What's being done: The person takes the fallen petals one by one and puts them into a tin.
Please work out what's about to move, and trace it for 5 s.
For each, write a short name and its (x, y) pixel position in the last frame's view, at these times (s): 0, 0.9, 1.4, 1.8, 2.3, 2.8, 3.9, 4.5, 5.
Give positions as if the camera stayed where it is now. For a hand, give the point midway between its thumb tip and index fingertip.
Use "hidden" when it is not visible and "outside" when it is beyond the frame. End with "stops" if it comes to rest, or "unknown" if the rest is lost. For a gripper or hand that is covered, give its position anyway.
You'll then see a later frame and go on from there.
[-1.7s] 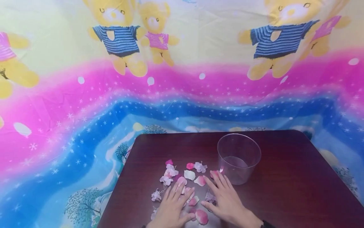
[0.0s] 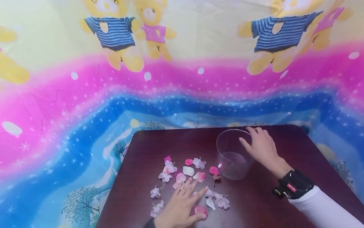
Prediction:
pale lilac blossom with stem: (223, 202) (223, 202) (223, 202) (223, 202) (223, 202) hidden hidden (226, 193) (224, 180)
left hand: (207, 203) (208, 204) (211, 203) (220, 208) (230, 211) (236, 219) (226, 205) (224, 189) (223, 178)

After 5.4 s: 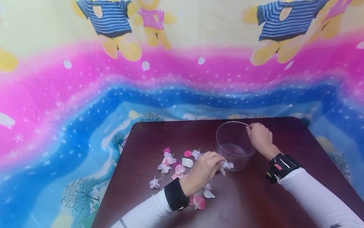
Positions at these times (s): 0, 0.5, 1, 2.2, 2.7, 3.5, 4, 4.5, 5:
pale lilac blossom with stem: (227, 166) (237, 151) (239, 137) hidden (229, 156) stops
left hand: (226, 163) (236, 147) (238, 133) unknown

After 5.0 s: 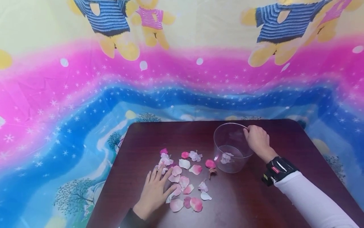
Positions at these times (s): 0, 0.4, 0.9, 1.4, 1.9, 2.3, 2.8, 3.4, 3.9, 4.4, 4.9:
pale lilac blossom with stem: (151, 184) (151, 184) (151, 184) (151, 184) (150, 184) (149, 185) (148, 180) (152, 173) (160, 170) (166, 168) (173, 163)
left hand: (174, 178) (163, 177) (155, 176) (152, 182) (148, 184) (146, 185) (147, 181) (150, 174) (158, 171) (165, 170) (172, 166)

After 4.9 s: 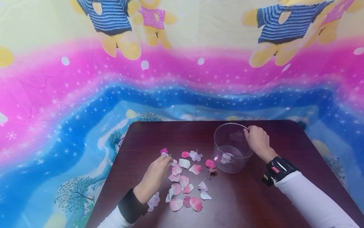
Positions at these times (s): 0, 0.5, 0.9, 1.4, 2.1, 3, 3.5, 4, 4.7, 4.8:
pale lilac blossom with stem: (173, 163) (184, 161) (195, 159) (209, 159) (222, 154) (233, 145) (231, 149) stops
left hand: (172, 165) (182, 162) (193, 161) (206, 163) (221, 156) (236, 144) unknown

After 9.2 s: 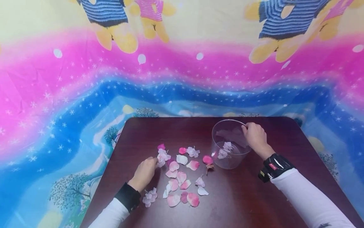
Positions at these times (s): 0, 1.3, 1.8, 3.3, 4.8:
pale lilac blossom with stem: (161, 161) (170, 147) (178, 146) (213, 140) (234, 163)
left hand: (157, 165) (165, 151) (172, 150) (207, 143) unknown

